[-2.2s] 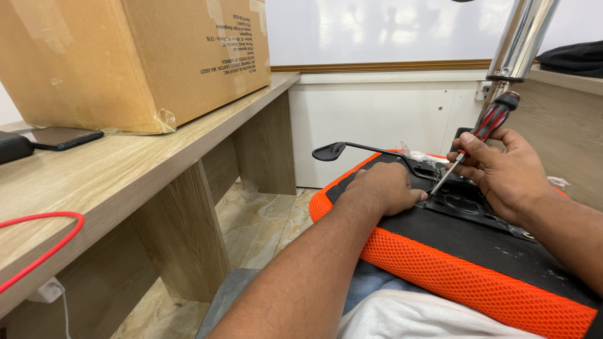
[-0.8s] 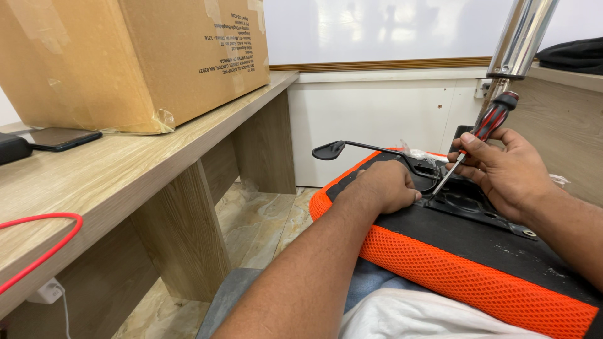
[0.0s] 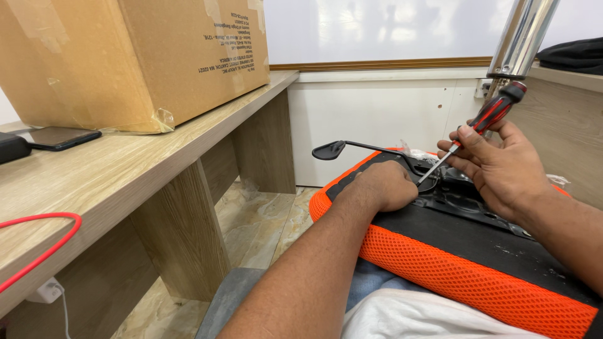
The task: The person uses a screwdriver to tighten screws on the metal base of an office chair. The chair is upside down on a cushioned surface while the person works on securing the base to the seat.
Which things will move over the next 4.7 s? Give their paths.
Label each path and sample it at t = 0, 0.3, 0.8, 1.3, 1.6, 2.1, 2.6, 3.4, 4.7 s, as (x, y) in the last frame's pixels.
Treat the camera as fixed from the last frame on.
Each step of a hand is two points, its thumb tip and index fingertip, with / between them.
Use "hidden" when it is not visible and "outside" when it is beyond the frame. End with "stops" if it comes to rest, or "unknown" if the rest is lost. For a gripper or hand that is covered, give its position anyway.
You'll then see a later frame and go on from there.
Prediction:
red and black screwdriver: (474, 130) (466, 126) (455, 127) (451, 127) (450, 126) (449, 126) (451, 128) (447, 129) (458, 133)
right hand: (466, 127)/(468, 124) (454, 129)/(460, 120) (446, 129)/(450, 119) (434, 140)/(450, 138) (444, 127)/(436, 117) (436, 139)/(452, 130) (440, 140)/(446, 133) (432, 145)/(446, 138) (447, 141)/(452, 139)

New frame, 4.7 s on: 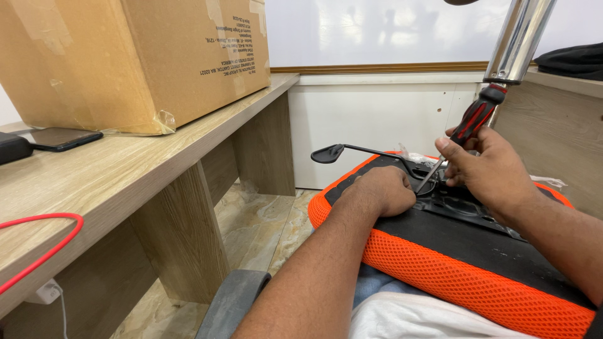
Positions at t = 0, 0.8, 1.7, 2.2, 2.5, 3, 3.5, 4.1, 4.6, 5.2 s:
red and black screwdriver: (458, 137) (453, 137) (448, 134) (438, 135) (438, 135) (438, 134) (437, 135) (444, 136) (435, 135) (444, 138)
right hand: (446, 145)/(451, 143) (438, 141)/(440, 142) (439, 139)/(433, 130) (427, 149)/(431, 149) (435, 141)/(423, 132) (429, 146)/(425, 136) (431, 152)/(432, 148) (432, 146)/(428, 140) (418, 163)/(410, 164) (425, 166)/(416, 168)

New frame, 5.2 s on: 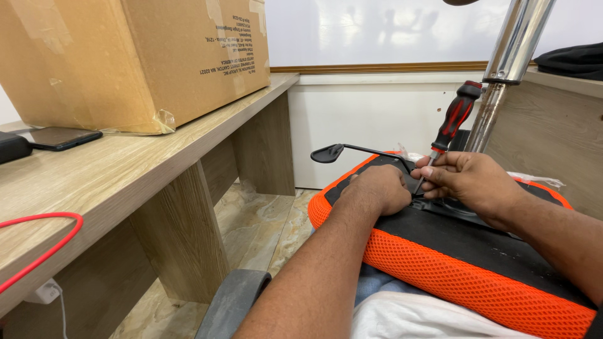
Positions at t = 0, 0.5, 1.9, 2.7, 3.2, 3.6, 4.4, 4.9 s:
right hand: (425, 166)/(416, 168) (419, 169)/(423, 180) (421, 171)/(418, 180) (420, 170)/(416, 177) (429, 165)/(422, 167) (418, 170)/(419, 177) (418, 171)/(424, 179) (418, 177)/(430, 185)

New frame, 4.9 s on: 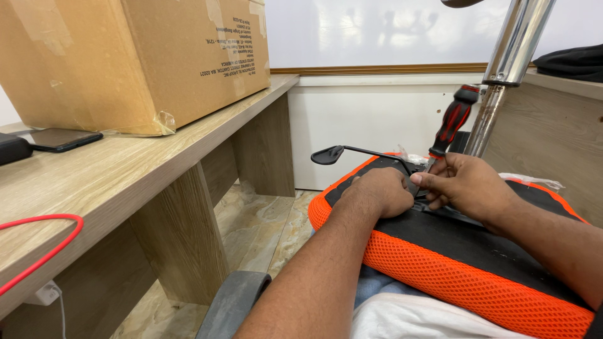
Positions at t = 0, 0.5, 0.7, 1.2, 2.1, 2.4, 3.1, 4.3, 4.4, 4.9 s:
red and black screwdriver: (442, 141) (449, 145) (448, 144) (458, 144) (433, 150) (414, 159) (405, 164) stops
left hand: (401, 204)/(403, 195) (400, 203)/(405, 193) (402, 203)/(406, 194) (397, 200)/(396, 189) (399, 203)/(392, 202) (411, 179)/(407, 180) (407, 183)/(405, 184) (413, 190)/(405, 175) (410, 190)/(403, 174) (415, 191)/(406, 178)
right hand: (418, 177)/(430, 185) (423, 174)/(424, 185) (418, 175)/(422, 188) (431, 168)/(436, 180) (443, 170)/(429, 179) (418, 181)/(418, 187) (407, 185)/(412, 194) (412, 182)/(414, 186) (411, 184)/(412, 188) (410, 186)/(415, 192)

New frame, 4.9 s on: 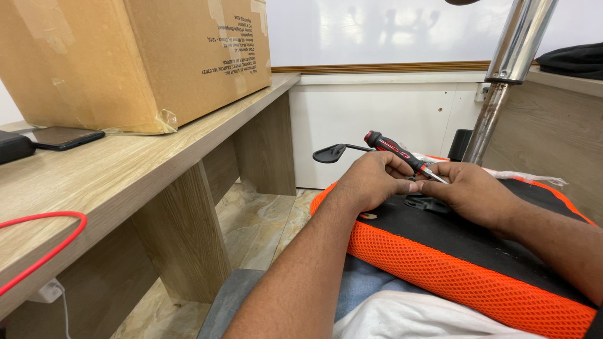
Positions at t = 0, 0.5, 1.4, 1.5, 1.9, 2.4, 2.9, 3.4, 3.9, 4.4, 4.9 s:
red and black screwdriver: (411, 161) (412, 160) (463, 128) (474, 120) (469, 117) (473, 127) (486, 125) (455, 142) (449, 153) (460, 145) (448, 150)
orange and black office chair with metal base: (455, 218) (455, 218) (435, 219) (428, 219) (419, 219) (423, 217) (428, 218) (433, 216) (435, 218) (437, 218) (441, 219)
left hand: (418, 190)/(408, 177) (420, 186)/(413, 179) (470, 212)/(463, 204) (479, 209)/(472, 207) (480, 201)/(469, 211) (503, 208)/(489, 215) (503, 209)/(487, 211) (403, 180)/(390, 188) (406, 184)/(393, 192) (403, 184)/(389, 185) (391, 205)/(394, 199)
right hand: (412, 185)/(417, 191) (411, 183)/(415, 191) (484, 147)/(475, 156) (493, 135)/(479, 145) (484, 132)/(473, 142) (489, 144)/(476, 153) (504, 143)/(489, 151) (466, 155)/(450, 164) (462, 163)/(447, 176) (456, 161)/(442, 167) (432, 163)/(421, 170)

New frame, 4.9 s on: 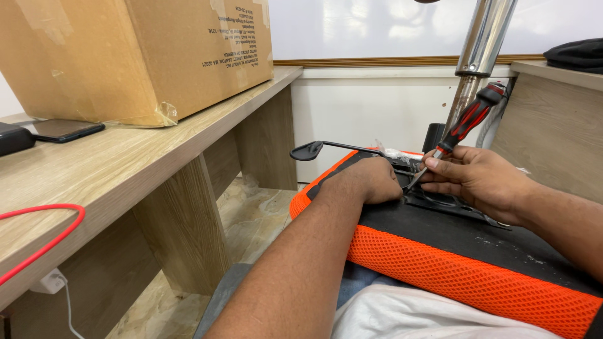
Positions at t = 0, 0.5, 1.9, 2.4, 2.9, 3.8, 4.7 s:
red and black screwdriver: (449, 142) (433, 132) (438, 133) (435, 131) (428, 128) (432, 128) (442, 132)
left hand: (391, 198)/(394, 193) (382, 192)/(389, 185) (413, 203)/(402, 192) stops
right hand: (432, 156)/(422, 163) (416, 147)/(409, 157) (420, 153)/(415, 160) (422, 143)/(417, 148) (428, 132)/(421, 129) (429, 134)/(426, 127) (434, 133)/(432, 122)

